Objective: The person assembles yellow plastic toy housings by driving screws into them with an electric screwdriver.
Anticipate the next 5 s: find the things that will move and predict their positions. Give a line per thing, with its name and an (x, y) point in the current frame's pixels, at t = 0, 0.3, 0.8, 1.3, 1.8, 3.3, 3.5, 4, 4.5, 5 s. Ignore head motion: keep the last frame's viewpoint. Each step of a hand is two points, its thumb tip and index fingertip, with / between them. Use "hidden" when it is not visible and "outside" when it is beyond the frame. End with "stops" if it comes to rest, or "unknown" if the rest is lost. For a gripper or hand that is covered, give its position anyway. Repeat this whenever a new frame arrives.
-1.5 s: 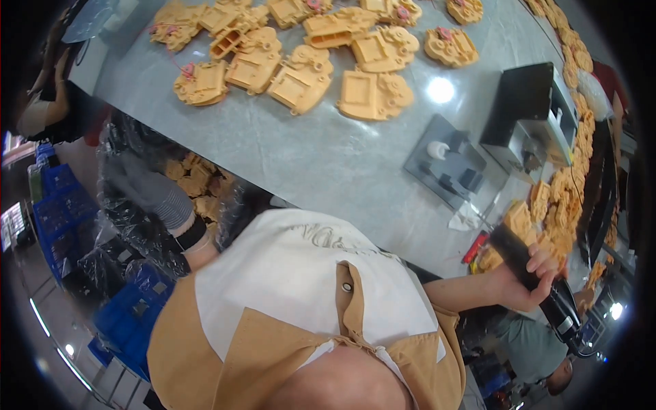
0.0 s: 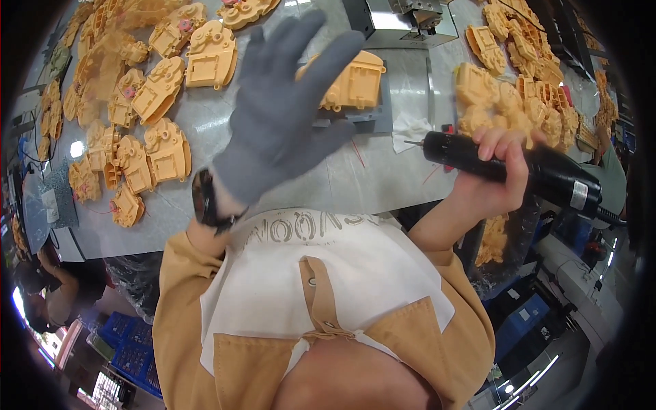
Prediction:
black electric screwdriver: (518, 169) (518, 175) (519, 168) (568, 71) (524, 26) (524, 4) (521, 36) (434, 118) (449, 116) (524, 13)
yellow plastic toy housing: (343, 82) (354, 88) (351, 96) (353, 94) (351, 97) (353, 99) (348, 97) (348, 97) (344, 93) (351, 98)
left hand: (340, 122)/(355, 57) (337, 119)/(364, 59) (344, 130)/(356, 68) (376, 131)/(370, 63) (336, 129)/(323, 75) (342, 135)/(330, 75) stops
right hand: (521, 158)/(540, 129) (521, 159)/(540, 131) (519, 154)/(539, 123) (550, 32)/(572, 29) (467, 1)/outside outside (479, 9)/outside (365, 101)/(427, 47) (364, 107)/(385, 67) outside

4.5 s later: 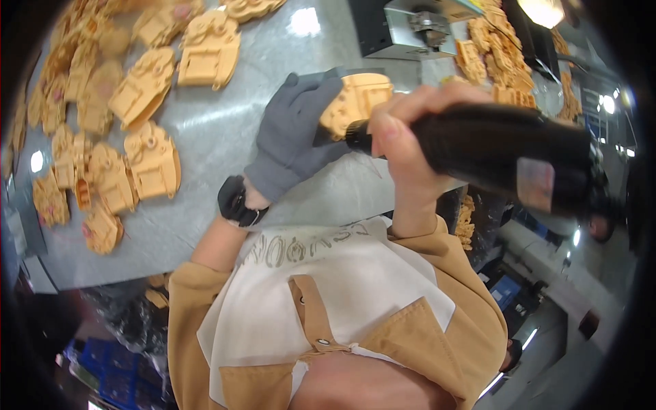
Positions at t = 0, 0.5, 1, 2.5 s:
black electric screwdriver: (487, 149) (531, 53) (510, 112) (501, 102)
left hand: (349, 143)/(346, 83) (349, 142)/(345, 80) (349, 141)/(338, 72) (350, 118)/(349, 98)
right hand: (403, 128)/(443, 100) (501, 29)/(529, 23) (463, 77)/(513, 44) (518, 94)/(550, 37)

